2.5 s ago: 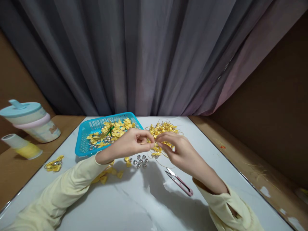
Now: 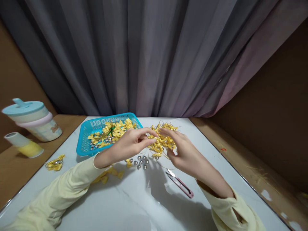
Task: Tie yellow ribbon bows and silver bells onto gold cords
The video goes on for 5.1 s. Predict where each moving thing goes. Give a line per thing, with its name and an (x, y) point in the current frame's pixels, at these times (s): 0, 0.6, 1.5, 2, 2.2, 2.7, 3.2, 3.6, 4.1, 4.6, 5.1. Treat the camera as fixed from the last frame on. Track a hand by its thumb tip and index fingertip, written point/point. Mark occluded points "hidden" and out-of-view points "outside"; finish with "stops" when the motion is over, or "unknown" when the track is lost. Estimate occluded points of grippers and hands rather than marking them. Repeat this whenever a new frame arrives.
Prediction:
thin gold cord: (158, 139) (156, 143) (160, 148) (160, 141) (161, 143) (161, 144) (161, 146) (160, 146) (159, 143) stops
left hand: (155, 140)/(159, 138) (152, 139)/(154, 138) (160, 151)/(155, 154) (160, 139)/(159, 144) (159, 142)/(162, 142) (158, 144)/(161, 148) (161, 149)/(159, 152) (161, 144)/(159, 148) (159, 140)/(158, 144) stops
right hand: (167, 150)/(158, 131) (158, 150)/(159, 157) (169, 147)/(161, 156) (167, 142)/(159, 146) (167, 143)/(161, 150) (165, 143)/(166, 152) (161, 142)/(169, 156) (158, 147)/(154, 153) (160, 145)/(157, 149) (163, 145)/(159, 153) (161, 144)/(154, 146)

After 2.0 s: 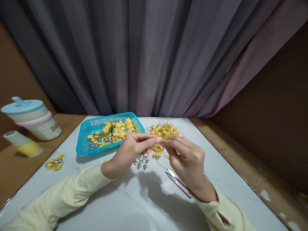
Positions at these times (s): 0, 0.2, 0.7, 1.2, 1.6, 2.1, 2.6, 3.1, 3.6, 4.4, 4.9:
thin gold cord: (161, 142) (162, 144) (162, 145) (162, 146) (161, 147) (160, 143) (160, 143) (160, 142) (160, 140) (157, 139) (157, 137)
left hand: (161, 140)/(160, 145) (161, 142)/(164, 142) (159, 145)/(162, 148) (163, 149)/(160, 153) (163, 145)/(161, 149) (160, 141)/(159, 144) (159, 142)/(159, 146) (158, 141)/(158, 145) (159, 139)/(158, 144) (160, 137)/(159, 141) (155, 142)/(158, 133)
right hand: (169, 143)/(160, 147) (168, 144)/(163, 151) (166, 143)/(168, 153) (162, 143)/(170, 157) (159, 148)/(155, 153) (162, 146)/(158, 150) (165, 145)/(161, 154) (162, 145)/(155, 147) (164, 144)/(156, 144) (165, 145)/(154, 141) (163, 143)/(155, 142)

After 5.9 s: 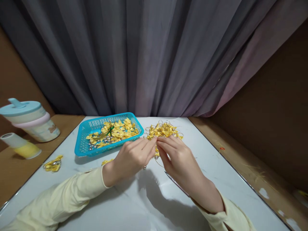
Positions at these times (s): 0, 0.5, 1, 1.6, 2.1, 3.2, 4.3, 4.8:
thin gold cord: hidden hidden (157, 142) (157, 147) (158, 151) stops
left hand: (155, 146)/(158, 139) (156, 147)/(157, 143) (155, 148)/(157, 148) (155, 149)/(157, 151) (155, 152)/(157, 154) (160, 149)/(156, 153) (156, 152)/(156, 154) (158, 150)/(155, 153)
right hand: (160, 146)/(153, 146) (161, 146)/(154, 146) (160, 145)/(155, 147) (162, 147)/(154, 151) (166, 150)/(159, 156) (165, 150)/(159, 152) (160, 147)/(162, 153) (167, 150)/(161, 152)

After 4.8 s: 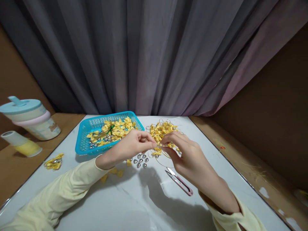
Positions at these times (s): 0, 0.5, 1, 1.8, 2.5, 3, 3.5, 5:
left hand: (158, 146)/(156, 149) (157, 146)/(155, 149) (155, 148)/(154, 150) (155, 147)/(153, 150) (156, 147)/(156, 150) (154, 146)/(155, 150) (152, 148)/(153, 149) (148, 144)/(145, 149)
right hand: (167, 146)/(161, 148) (166, 146)/(160, 147) (163, 146)/(157, 150) (166, 147)/(159, 151) (168, 147)/(158, 150) (166, 151)/(157, 145) (161, 149)/(160, 157) (164, 154)/(160, 159)

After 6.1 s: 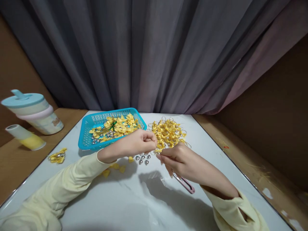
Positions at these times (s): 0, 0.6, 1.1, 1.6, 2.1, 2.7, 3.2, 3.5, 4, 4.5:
pink thread snips: (183, 182) (183, 182) (183, 182) (183, 165) (194, 158) (191, 163) (193, 164) (193, 165) (191, 167) (187, 168)
left hand: (153, 147)/(153, 150) (168, 195)/(163, 198) (166, 193)/(159, 196) (171, 171)/(168, 178) (173, 172)/(174, 177) (176, 176)/(176, 184) (179, 179)/(175, 185) (179, 180)/(176, 188) (176, 176)/(175, 182) (175, 177)/(174, 182)
right hand: (159, 156)/(169, 173) (176, 199)/(179, 210) (179, 198)/(170, 201) (186, 178)/(179, 172) (195, 165)/(187, 150) (174, 169)/(179, 183) (174, 171)/(179, 183) (175, 171)/(181, 183) (179, 177)/(184, 182) (175, 179)/(182, 183)

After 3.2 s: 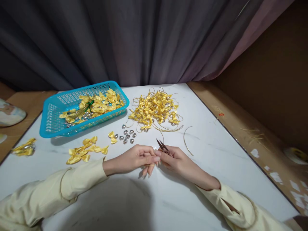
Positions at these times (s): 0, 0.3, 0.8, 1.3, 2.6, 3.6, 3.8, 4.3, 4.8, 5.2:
pink thread snips: (165, 149) (165, 150) (167, 152) (162, 154) (161, 155) (162, 155) (162, 155) (162, 156) (162, 156) (175, 132)
right hand: (154, 151)/(162, 161) (155, 150)/(164, 161) (162, 155)/(169, 159) (157, 158)/(167, 160) (156, 159)/(169, 161) (157, 160)/(171, 160) (157, 160)/(170, 160) (158, 159)/(171, 160) (159, 159)/(172, 161) (171, 136)/(180, 140)

